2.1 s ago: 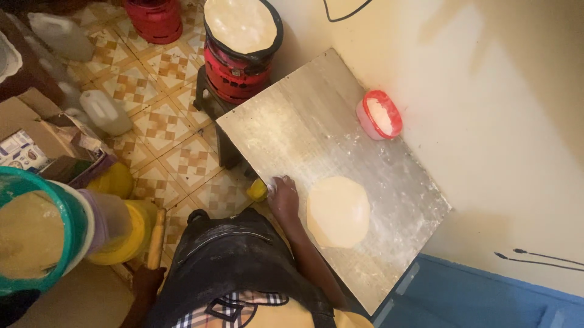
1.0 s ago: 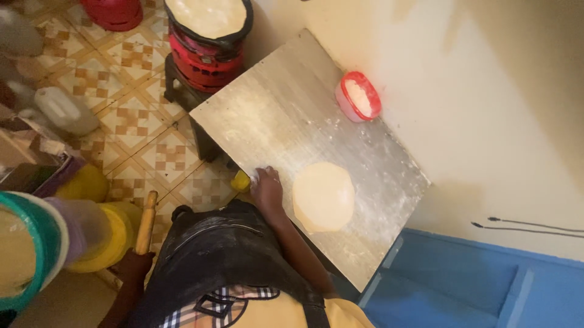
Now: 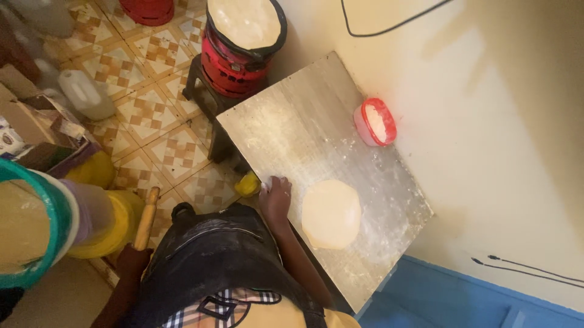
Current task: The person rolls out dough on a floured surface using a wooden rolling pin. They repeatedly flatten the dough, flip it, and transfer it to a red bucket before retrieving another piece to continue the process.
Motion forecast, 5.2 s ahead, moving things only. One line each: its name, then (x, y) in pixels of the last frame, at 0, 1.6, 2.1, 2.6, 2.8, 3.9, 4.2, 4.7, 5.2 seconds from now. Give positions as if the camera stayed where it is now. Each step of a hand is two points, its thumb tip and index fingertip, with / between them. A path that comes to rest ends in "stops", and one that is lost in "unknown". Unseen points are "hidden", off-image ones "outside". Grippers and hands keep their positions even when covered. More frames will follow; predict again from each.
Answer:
wooden rolling pin: (145, 223) hidden hidden (105, 251) (133, 278) (172, 140) (295, 153) (354, 202) (355, 205)
partly cooked round flatbread: (244, 20) (229, 2) (238, 21) (130, 78) outside hidden hidden hidden hidden
right hand: (265, 187)/(272, 178) (215, 12)/outside (218, 42)/(219, 24) (118, 60)/(107, 31) outside (190, 205)/(189, 181) (273, 204)/(284, 193) (334, 239)/(350, 236) (339, 244)/(352, 241)

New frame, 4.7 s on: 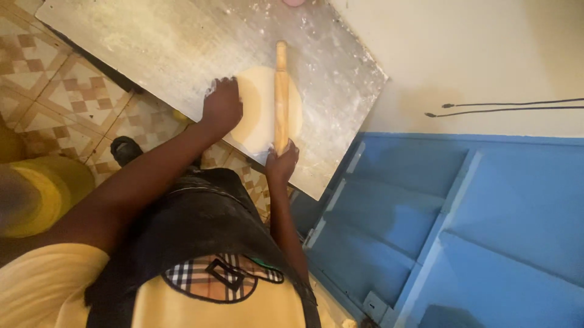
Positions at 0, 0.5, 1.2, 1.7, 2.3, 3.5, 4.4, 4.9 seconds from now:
wooden rolling pin: (281, 100) (276, 103) (287, 102) (268, 56) outside outside outside outside
rolled raw dough disc: (265, 109) (263, 110) (290, 107) (263, 57) outside outside outside outside
left hand: (239, 100)/(232, 80) (244, 90)/(236, 83) (321, 147)/(328, 132) (246, 124)/(250, 97) outside outside outside outside
right hand: (270, 149)/(288, 140) (272, 154)/(287, 146) (271, 155)/(280, 149) (246, 120)/(251, 107) outside outside outside outside

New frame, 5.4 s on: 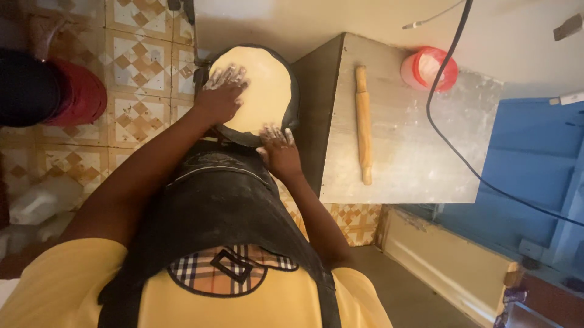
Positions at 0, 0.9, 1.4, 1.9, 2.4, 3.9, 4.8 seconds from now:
rolled raw dough disc: (251, 90) (250, 91) (248, 92) (253, 96) (251, 97) (253, 99) (251, 106)
left hand: (241, 102)/(247, 82) (239, 129)/(243, 114) (234, 132)/(236, 111) (213, 141)/(211, 122) (249, 110)/(247, 100) (253, 93)/(244, 74) (153, 132)/(145, 118)
right hand: (255, 150)/(258, 133) (252, 152)/(250, 139) (257, 128)/(255, 110) (239, 95)/(252, 69) (250, 102)/(265, 72) (248, 112)/(252, 84) (235, 128)/(227, 102)

